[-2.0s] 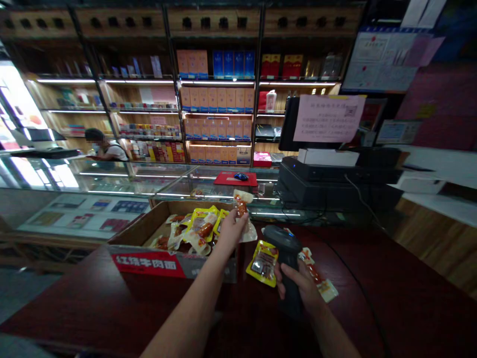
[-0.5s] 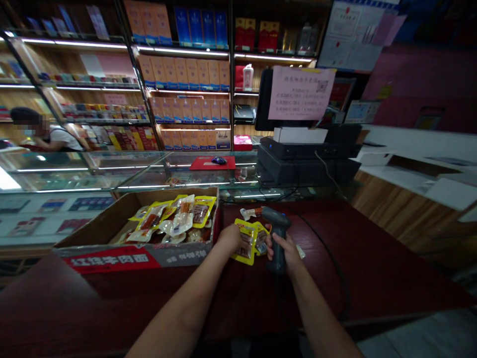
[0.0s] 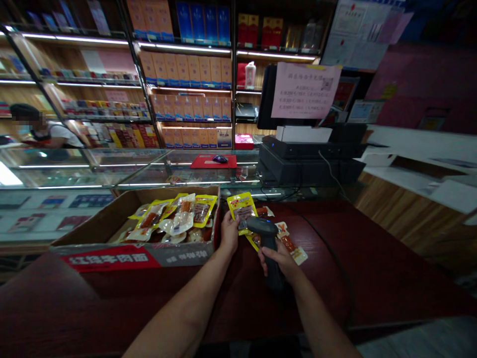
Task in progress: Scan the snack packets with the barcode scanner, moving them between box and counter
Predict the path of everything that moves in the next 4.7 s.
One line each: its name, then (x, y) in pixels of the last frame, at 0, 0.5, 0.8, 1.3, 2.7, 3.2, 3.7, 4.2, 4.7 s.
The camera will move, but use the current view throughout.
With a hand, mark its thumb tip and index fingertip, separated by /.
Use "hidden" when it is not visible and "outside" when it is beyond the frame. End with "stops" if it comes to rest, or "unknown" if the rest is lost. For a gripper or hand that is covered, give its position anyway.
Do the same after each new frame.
dark handheld barcode scanner: (269, 247) (266, 249) (266, 249) (269, 244) (277, 233) (282, 233) (282, 233) (271, 240) (271, 243)
clear packet of reddish meat snack: (263, 212) (263, 212) (263, 212) (263, 212) (263, 212) (264, 213) (258, 203) (237, 207) (234, 210)
yellow snack packet: (243, 211) (240, 211) (240, 211) (246, 207) (167, 210) stops
left hand: (241, 215)/(238, 210) (231, 213)/(235, 210) (232, 212)/(234, 210) (244, 213)/(237, 204) (246, 216)/(247, 210) (257, 220)/(250, 214) (250, 207)/(250, 213) (244, 207)/(241, 208) (244, 207)/(241, 206)
right hand: (261, 247)/(259, 240) (257, 250)/(258, 245) (257, 250)/(257, 245) (264, 245)/(258, 238) (269, 231)/(268, 227) (276, 230)/(273, 226) (275, 232)/(273, 225) (262, 239)/(262, 235) (261, 240)/(263, 239)

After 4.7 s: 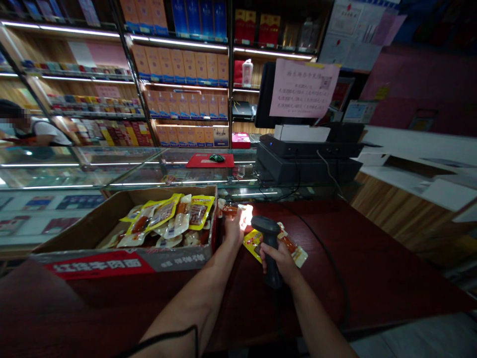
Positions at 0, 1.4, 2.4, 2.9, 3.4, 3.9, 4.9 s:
dark handheld barcode scanner: (271, 245) (237, 245) (274, 240) (289, 238) (273, 248) (277, 253) (279, 262)
clear packet of reddish meat snack: (233, 213) (149, 205) hidden hidden hidden hidden hidden
yellow snack packet: (255, 244) (255, 244) (267, 248) (256, 227) (244, 222) (249, 218) (247, 217)
left hand: (242, 208)/(239, 207) (176, 208)/(168, 198) (269, 254)/(250, 235) (252, 223)/(244, 221) (249, 225)/(243, 219) (244, 217)/(241, 220) (243, 219)/(241, 220)
right hand: (260, 242)/(262, 240) (228, 248)/(224, 236) unknown

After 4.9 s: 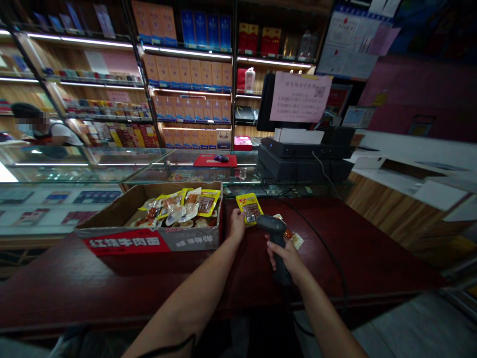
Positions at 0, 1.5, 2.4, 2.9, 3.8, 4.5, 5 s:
dark handheld barcode scanner: (277, 242) (263, 229) (297, 232) (289, 234) (290, 235) (284, 234) (229, 223)
yellow snack packet: (250, 209) (185, 198) stops
clear packet of reddish meat snack: (289, 233) (289, 233) (267, 215) (250, 212) (258, 222) (259, 219) (182, 192)
left hand: (245, 210)/(244, 212) (238, 198)/(238, 194) (263, 213)/(264, 213) (251, 210)/(255, 210) (261, 226)/(260, 221) (262, 222)/(262, 215) (194, 200)/(190, 193)
right hand: (267, 241)/(268, 237) (255, 230)/(257, 229) (292, 232)/(290, 225) (283, 236)/(278, 226) (282, 233)/(281, 232) (276, 232)/(272, 227) (221, 227)/(219, 224)

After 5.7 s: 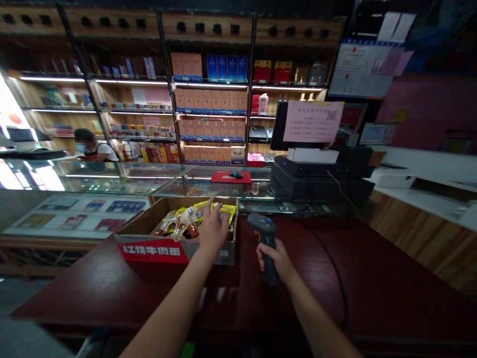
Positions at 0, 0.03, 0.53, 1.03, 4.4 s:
dark handheld barcode scanner: (267, 242) (270, 242) (296, 248) (291, 248) (296, 256)
left hand: (227, 216)/(224, 206) (232, 219)/(231, 209) (242, 237)/(232, 242) (222, 209)/(213, 202) unknown
right hand: (260, 244)/(256, 234) (263, 244)/(259, 234) (290, 245)/(285, 240) (286, 246)/(280, 242) (294, 254)/(282, 247)

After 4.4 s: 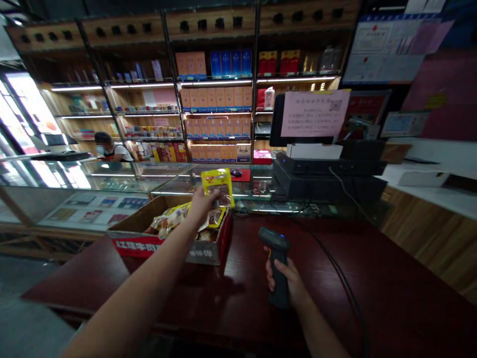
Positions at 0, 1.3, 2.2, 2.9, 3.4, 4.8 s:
dark handheld barcode scanner: (278, 261) (269, 271) (310, 245) (269, 249) stops
yellow snack packet: hidden (239, 227) (285, 234) (271, 229) stops
clear packet of reddish meat snack: hidden (201, 216) (201, 216) (201, 212) (205, 203) (234, 218)
right hand: (274, 259)/(266, 250) (258, 270)/(261, 268) (301, 241)/(300, 239) (262, 250)/(258, 243) (263, 249)/(257, 243) (263, 250)/(262, 248)

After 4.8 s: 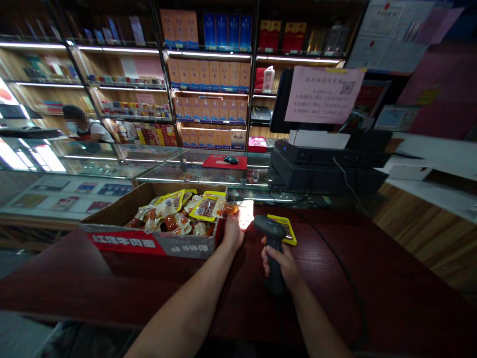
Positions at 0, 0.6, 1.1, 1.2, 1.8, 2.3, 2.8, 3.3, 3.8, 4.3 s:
dark handheld barcode scanner: (274, 248) (302, 234) (302, 234) (299, 236) (268, 236) (280, 236) (270, 245) (269, 247) (292, 242) (327, 242)
clear packet of reddish meat snack: (234, 211) (270, 215) (288, 216) (277, 212) (277, 212) (277, 212) (277, 212) (277, 212) (277, 212) hidden
yellow snack packet: (208, 206) (208, 206) (208, 206) (208, 206) (211, 205) (238, 191) (240, 205) (240, 207) (254, 212) (290, 215)
left hand: (241, 208)/(240, 208) (268, 215)/(273, 215) (278, 207)/(276, 209) (266, 205)/(264, 206) (212, 208)/(205, 204) (237, 196)/(235, 190) (235, 205)/(238, 204) (234, 205)/(238, 205) (254, 218)/(251, 211) (284, 217)/(282, 204)
right hand: (266, 246)/(264, 242) (294, 230)/(292, 233) (296, 231)/(290, 228) (293, 232)/(285, 225) (262, 237)/(255, 227) (276, 239)/(267, 226) (261, 245)/(261, 239) (260, 246)/(261, 243) (283, 238)/(280, 231) (318, 236)/(312, 231)

